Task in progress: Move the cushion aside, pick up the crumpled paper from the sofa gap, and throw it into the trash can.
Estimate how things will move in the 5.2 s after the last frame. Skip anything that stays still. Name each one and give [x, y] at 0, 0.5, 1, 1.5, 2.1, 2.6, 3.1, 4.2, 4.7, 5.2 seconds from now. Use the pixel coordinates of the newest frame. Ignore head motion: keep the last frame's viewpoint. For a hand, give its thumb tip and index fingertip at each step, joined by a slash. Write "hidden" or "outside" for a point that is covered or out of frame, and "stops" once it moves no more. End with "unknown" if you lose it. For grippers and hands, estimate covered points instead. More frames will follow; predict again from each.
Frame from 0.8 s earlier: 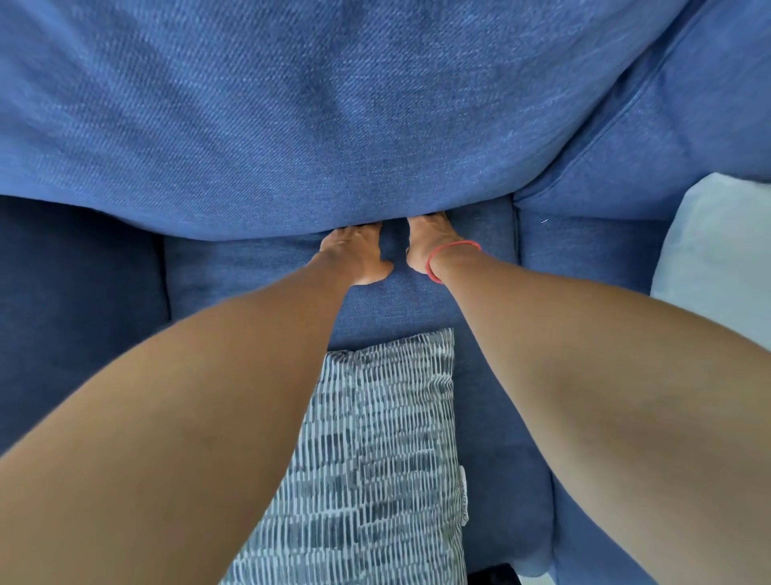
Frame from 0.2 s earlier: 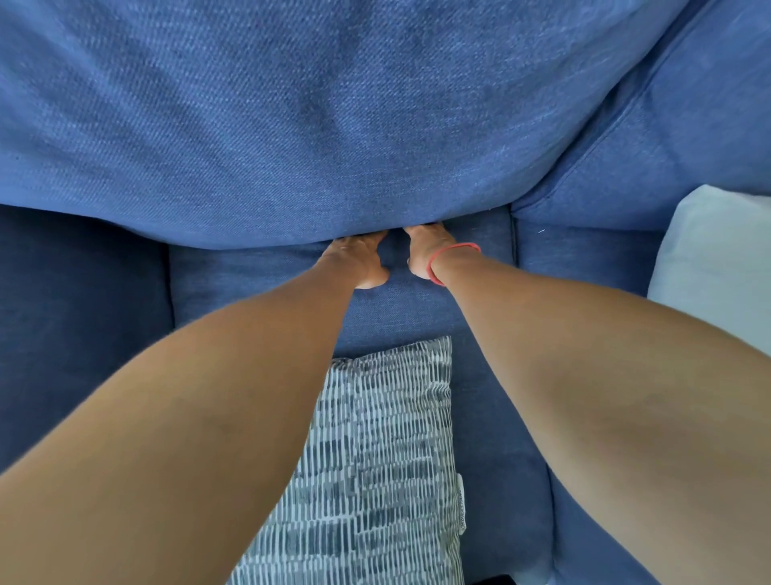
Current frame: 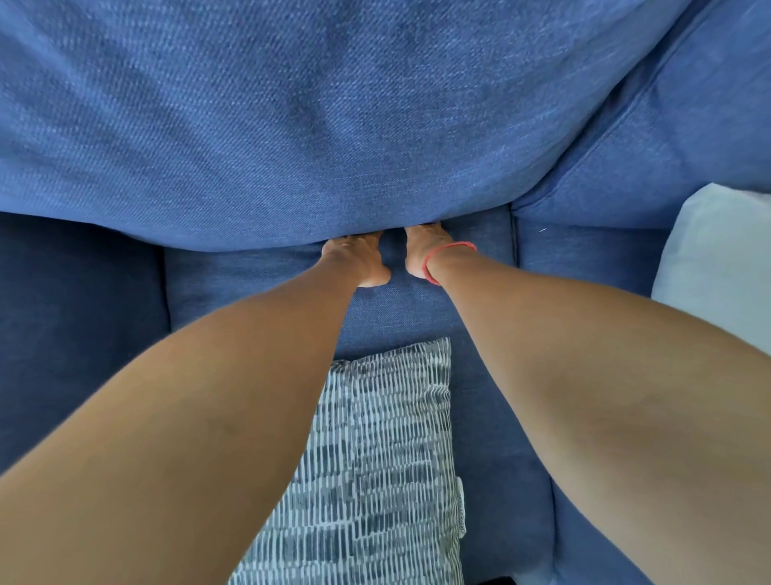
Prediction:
crumpled white paper: hidden [377, 236] [315, 295] outside outside hidden hidden hidden hidden hidden
crumpled white paper: hidden [422, 231] [384, 285] [32, 410] outside hidden hidden hidden hidden hidden
left hand: [381, 272]/[376, 221] [377, 268]/[371, 238] [308, 294]/[298, 302] outside outside outside outside/[21, 382] [446, 239]/[445, 214] [450, 229]/[441, 223] [454, 232]/[442, 229]
right hand: [416, 261]/[410, 208] [423, 273]/[417, 242] [389, 289]/[391, 283] [53, 415]/[52, 410] outside outside [131, 367]/[152, 315] [485, 246]/[477, 210] [477, 240]/[472, 199] [476, 241]/[477, 208]

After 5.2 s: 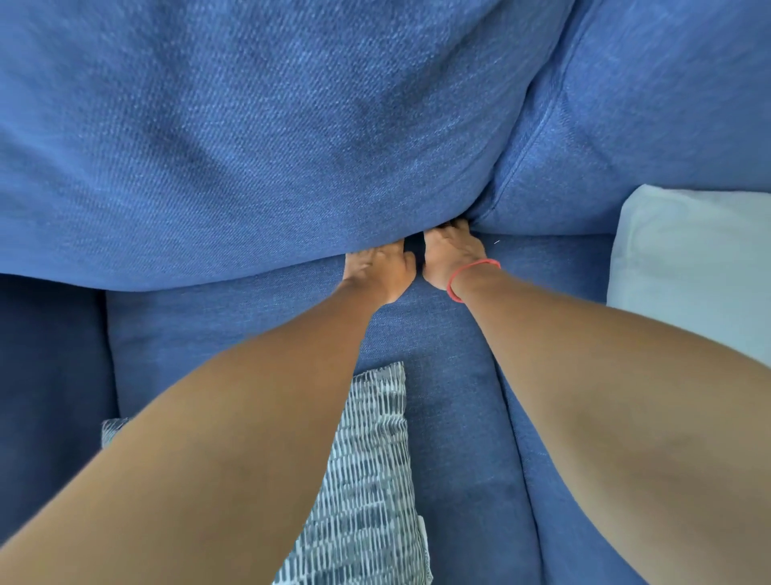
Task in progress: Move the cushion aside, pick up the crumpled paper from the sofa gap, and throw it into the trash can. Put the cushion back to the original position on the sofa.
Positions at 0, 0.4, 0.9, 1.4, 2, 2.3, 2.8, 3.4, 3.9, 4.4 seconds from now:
striped patterned cushion: [359, 489] [359, 489] [359, 489] [359, 489] [359, 489] [359, 489] [359, 489] [310, 383] [201, 224] [214, 222]
crumpled white paper: hidden [367, 286] outside outside outside hidden hidden hidden hidden hidden
crumpled white paper: hidden [401, 264] outside outside outside hidden hidden hidden hidden hidden
left hand: [403, 246]/[394, 244] [366, 283]/[357, 277] outside outside outside outside outside/[9, 554] [95, 467]/[42, 449] outside outside
right hand: [428, 255]/[427, 220] [415, 255]/[417, 255] outside/[45, 340] outside outside outside [113, 465]/[160, 403] [272, 416]/[337, 392] [60, 310]/[199, 251] [166, 310]/[255, 200]

